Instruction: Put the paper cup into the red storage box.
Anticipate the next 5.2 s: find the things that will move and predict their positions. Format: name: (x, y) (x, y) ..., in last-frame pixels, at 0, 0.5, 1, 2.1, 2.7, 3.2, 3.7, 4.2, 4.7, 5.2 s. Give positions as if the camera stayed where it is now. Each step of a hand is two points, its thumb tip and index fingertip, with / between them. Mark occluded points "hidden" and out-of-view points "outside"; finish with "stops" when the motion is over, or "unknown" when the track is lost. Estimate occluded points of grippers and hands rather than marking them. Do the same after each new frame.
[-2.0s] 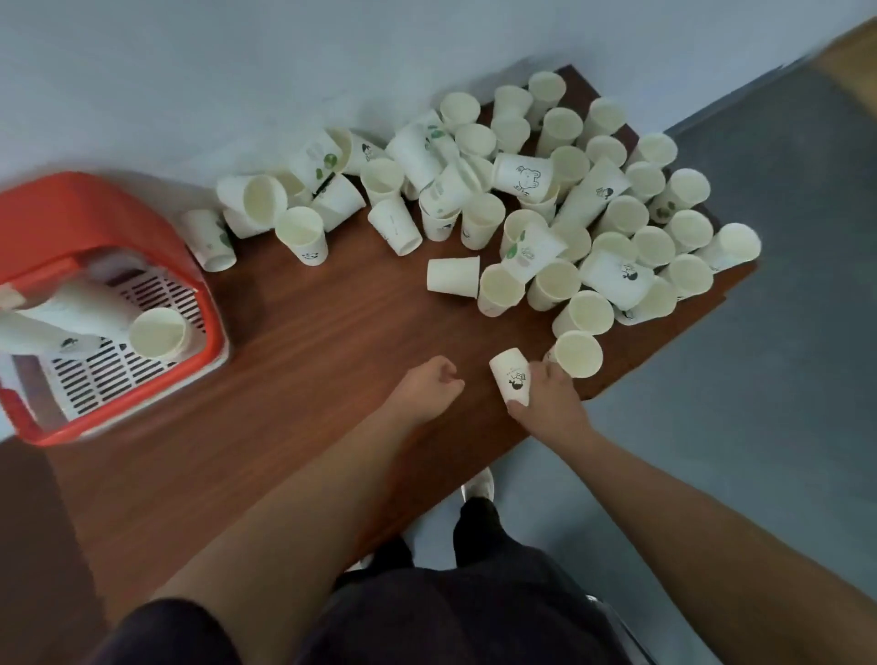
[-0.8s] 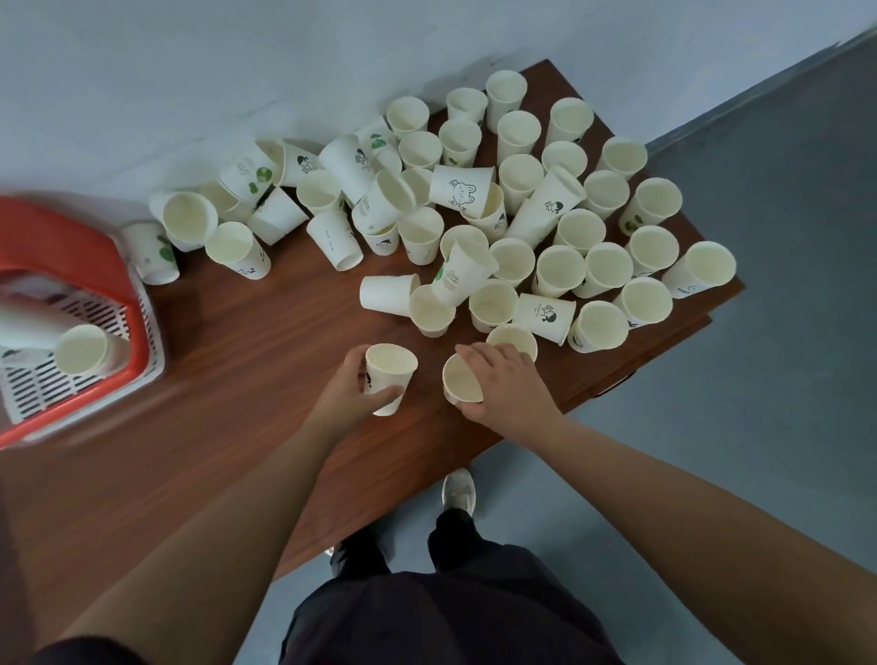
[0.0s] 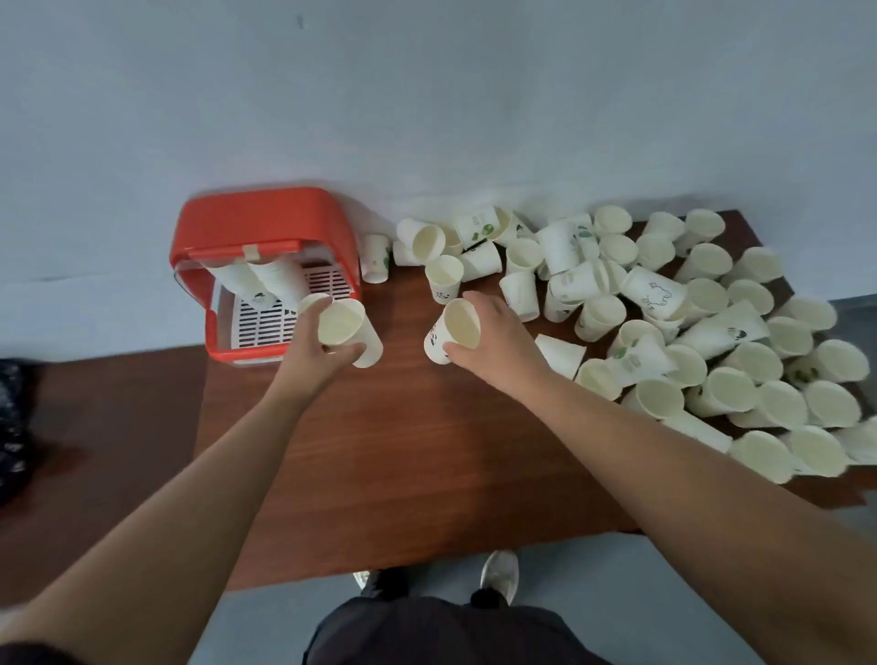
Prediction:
white paper cup with black cartoon: (349, 330) (294, 296) (319, 315) hidden hidden hidden hidden hidden hidden hidden
white paper cup with black print: (452, 330) (358, 287) (337, 287) (323, 314) (323, 314) (323, 314) hidden hidden hidden hidden
white paper cup: (444, 277) (444, 277) (444, 277) (444, 277) (445, 274) (434, 286) (335, 281) (319, 305) hidden hidden
white paper cup with small lettering: (519, 295) (519, 295) (519, 295) (519, 295) (507, 290) (481, 308) (418, 281) (371, 272) (311, 294) (317, 313)
left hand: (363, 348)/(333, 304) (304, 312)/(278, 274) (321, 338)/(308, 291) (368, 317)/(370, 307) (469, 285)/(432, 269) (451, 297)/(421, 280) (351, 304)/(319, 279) (330, 322)/(303, 297) (285, 289)/(286, 275) (305, 326)/(296, 297)
right hand: (445, 347)/(464, 293) (352, 300)/(373, 260) (332, 302)/(348, 264) (449, 296)/(464, 275) (502, 282)/(516, 270) (480, 310)/(492, 281) (408, 265)/(428, 240) (361, 267)/(374, 239) (300, 303)/(313, 264) (312, 326)/(318, 288)

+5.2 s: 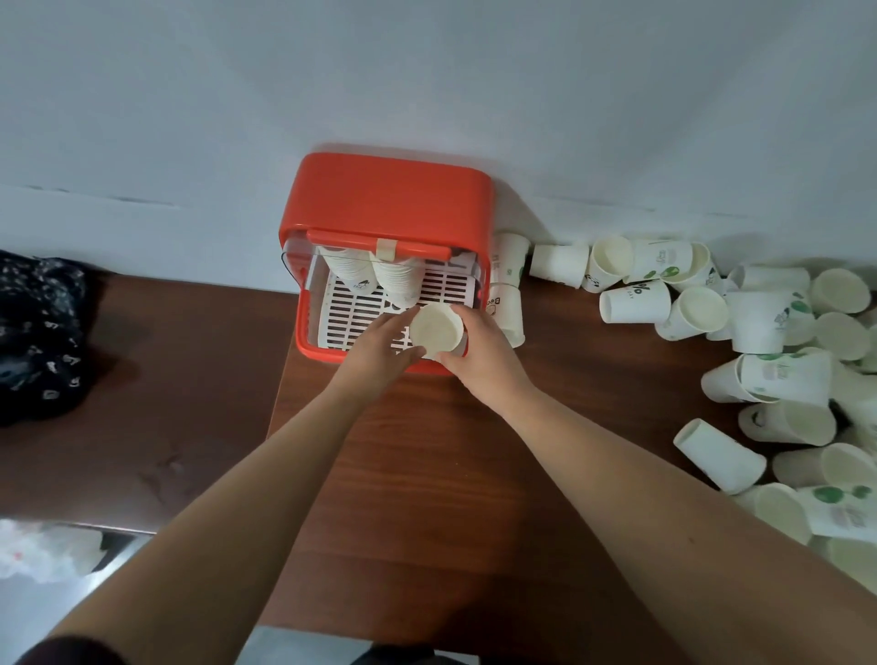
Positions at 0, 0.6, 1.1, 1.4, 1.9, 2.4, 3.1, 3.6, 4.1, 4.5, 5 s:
white paper cup with black print: (506, 314) (511, 299) (538, 336) (538, 358) (530, 341) (430, 312) (437, 331) hidden hidden hidden hidden
white paper cup with percent sign: (634, 303) (634, 301) (613, 308) (603, 330) (583, 342) (530, 343) (492, 313) (450, 330) (445, 328) (444, 321) (444, 321)
left hand: (424, 350)/(417, 306) (548, 340)/(539, 306) (522, 352)/(549, 320) (538, 370)/(550, 326) (552, 347)/(531, 300) (445, 331)/(415, 282) (444, 351)/(425, 297) (420, 315)/(420, 306) (430, 337)/(427, 309) (458, 383)/(459, 375) (556, 286)/(552, 255)
right hand: (434, 353)/(448, 304) (630, 330)/(642, 304) (634, 338)/(628, 300) (633, 348)/(627, 328) (592, 319)/(598, 309) (529, 337)/(543, 325) (492, 338)/(520, 298) (450, 353)/(468, 287) (445, 354)/(459, 296) (517, 360)/(540, 322) (623, 290)/(637, 266)

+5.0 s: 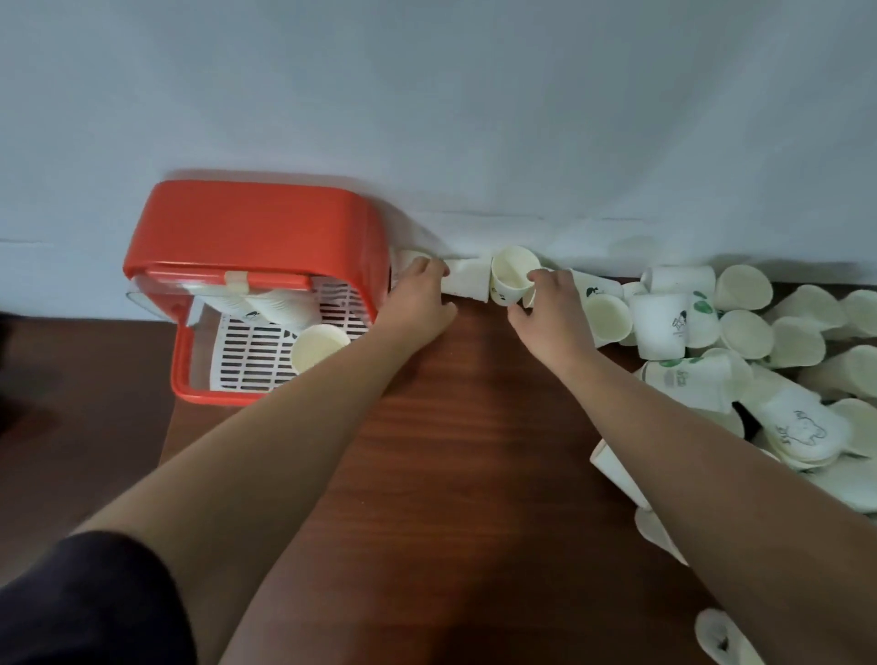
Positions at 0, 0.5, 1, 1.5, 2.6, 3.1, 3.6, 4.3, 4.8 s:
white paper cup with black print: (466, 277) (475, 296) (432, 345) (270, 339) hidden hidden hidden hidden hidden
white paper cup with black print: (513, 274) (509, 285) (499, 314) (393, 356) (312, 353) (318, 357) (318, 357) (318, 357) hidden
white paper cup with green leaves: (410, 263) (410, 263) (410, 263) (410, 263) (410, 263) (410, 263) (419, 269) (442, 311) (373, 339)
white paper cup with green leaves: (549, 288) (549, 288) (549, 288) (549, 288) (549, 288) (549, 288) (538, 291) (505, 296) (469, 335)
left hand: (446, 305)/(443, 273) (471, 315)/(472, 272) (444, 361)/(427, 302) (288, 367)/(246, 304) (295, 367)/(295, 333) (309, 396)/(304, 367) (433, 291)/(421, 268) (458, 309)/(437, 278) (386, 364)/(352, 298)
right hand: (517, 305)/(532, 278) (520, 310)/(523, 306) (493, 328)/(512, 329) (378, 375)/(416, 316) (300, 386)/(314, 324) (407, 389)/(427, 344) (538, 317)/(550, 291) (510, 316)/(519, 281) (454, 343)/(486, 297)

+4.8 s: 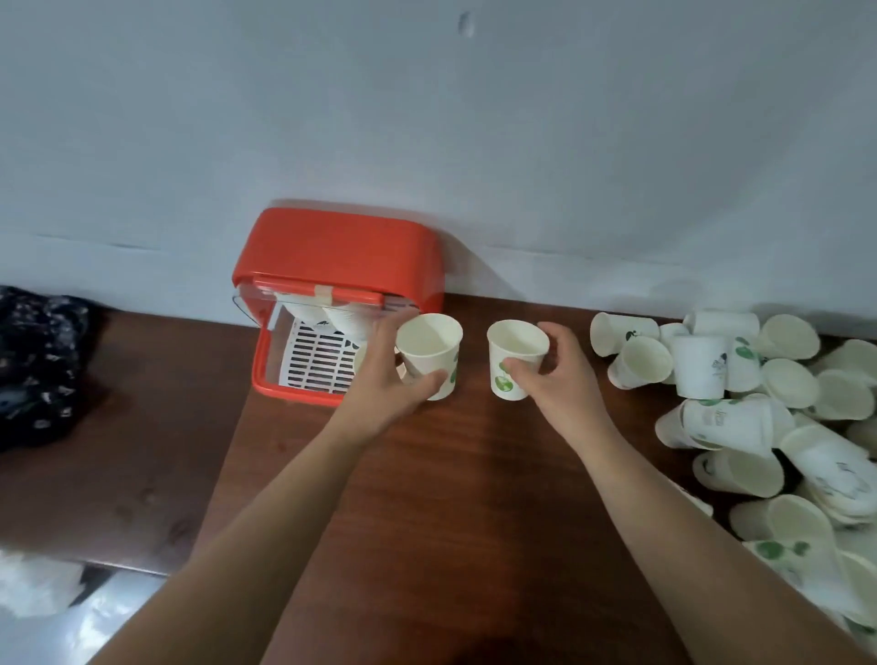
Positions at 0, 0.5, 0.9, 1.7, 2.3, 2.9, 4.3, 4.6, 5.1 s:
white paper cup with green leaves: (430, 354) (382, 355) (387, 366) hidden hidden hidden hidden hidden hidden
white paper cup with green leaves: (515, 358) (451, 364) (435, 360) (378, 365) (382, 372) (382, 372) (382, 372) hidden hidden
white paper cup with black cartoon: (623, 332) (623, 332) (623, 332) (623, 332) (623, 332) (625, 331) (341, 355) (377, 363) (376, 370)
white paper cup with small print: (640, 363) (640, 363) (640, 363) (640, 363) (640, 363) (632, 361) (483, 380) (481, 395) (390, 341)
left hand: (446, 375)/(421, 316) (385, 377)/(352, 320) (388, 394)/(364, 335) (359, 373)/(357, 342) (527, 389)/(525, 371) (618, 341)/(612, 307) (344, 361)/(323, 312) (383, 386)/(370, 335) (357, 389)/(364, 349)
right hand: (505, 362)/(536, 324) (434, 370)/(465, 330) (425, 370)/(450, 332) (370, 391)/(387, 342) (622, 401)/(649, 365) (630, 383)/(658, 340) (467, 402)/(504, 354) (467, 413)/(503, 366) (381, 364)/(409, 317)

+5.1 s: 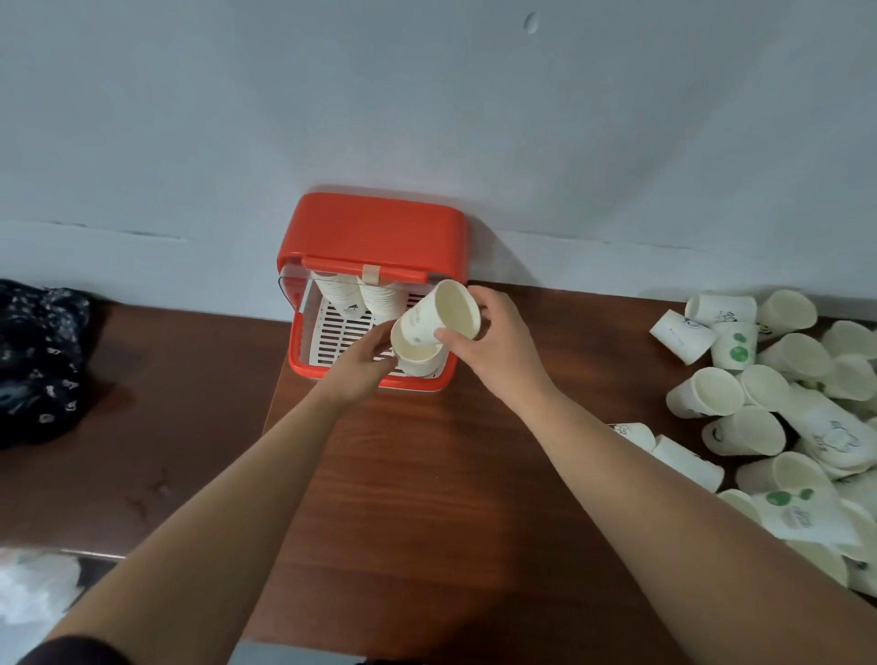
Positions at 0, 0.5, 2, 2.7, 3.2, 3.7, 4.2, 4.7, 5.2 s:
white paper cup with small print: (440, 315) (421, 338) (426, 298) stops
white paper cup with black cartoon: (633, 437) (633, 437) (633, 437) (633, 437) (631, 444) (549, 411) (304, 361) (327, 337) hidden
white paper cup with black cartoon: (688, 465) (688, 465) (688, 465) (688, 465) (678, 465) (606, 448) (436, 383) (399, 358) (342, 339)
left hand: (404, 362)/(405, 327) (400, 337)/(403, 326) (408, 337)/(411, 302) (542, 421)/(541, 412) (615, 469)/(597, 420) (547, 430)/(510, 381) (327, 366)/(288, 325) (345, 357)/(325, 317) (287, 308)/(296, 303)
right hand: (436, 334)/(459, 291) (409, 361)/(431, 313) (432, 337)/(448, 298) (647, 485)/(671, 448) (661, 481)/(664, 451) (599, 433)/(610, 399) (451, 358)/(451, 360) (409, 354)/(415, 358) (346, 346)/(356, 341)

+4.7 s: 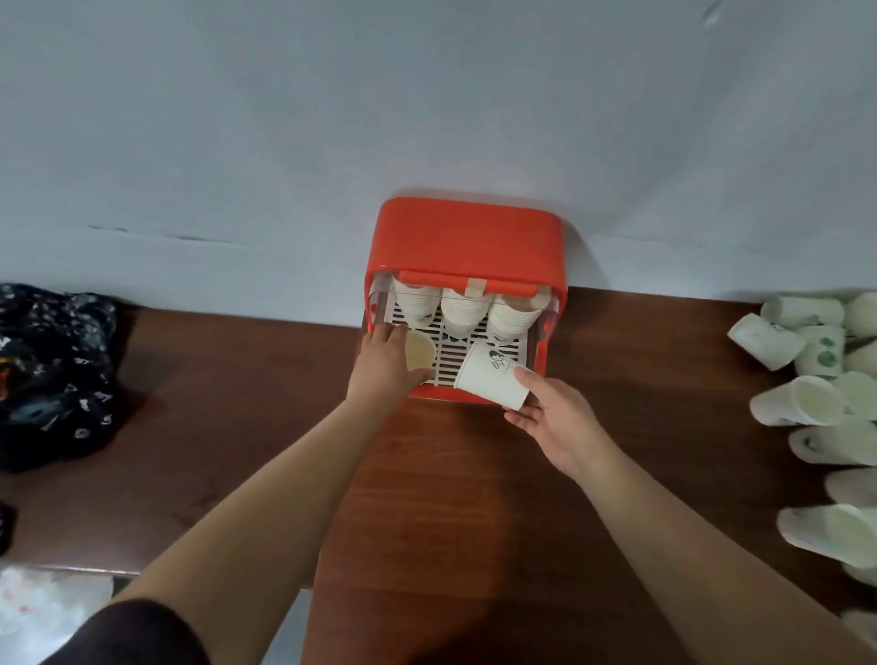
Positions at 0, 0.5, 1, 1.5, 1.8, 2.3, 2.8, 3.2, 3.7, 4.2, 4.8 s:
white paper cup with black cartoon: (493, 374) (439, 358) (392, 332) (402, 343) (406, 354) (398, 354) (398, 354) (398, 354) (398, 354) (398, 354) hidden
white paper cup with dark print: (826, 532) (826, 532) (826, 532) (826, 532) (826, 532) (826, 532) (826, 532) (819, 523) (773, 502) (591, 413) (400, 350)
white paper cup with green leaves: outside outside outside outside outside outside outside outside outside (813, 464) (505, 359)
left hand: (432, 373)/(405, 330) (398, 330)/(391, 320) (395, 338)/(372, 302) (400, 360)/(387, 318) (386, 372)/(387, 334) (406, 395)/(401, 372) (755, 505)/(731, 472) outside/(860, 491) (848, 553)/(819, 495) (672, 458)/(617, 395) (422, 372)/(385, 322)
right hand: (515, 373)/(513, 375) (458, 368)/(456, 360) (393, 364)/(406, 312) (399, 365)/(410, 327) (414, 377)/(415, 341) (495, 413)/(505, 384) outside outside outside (836, 480)/(836, 440) (499, 365)/(523, 310)

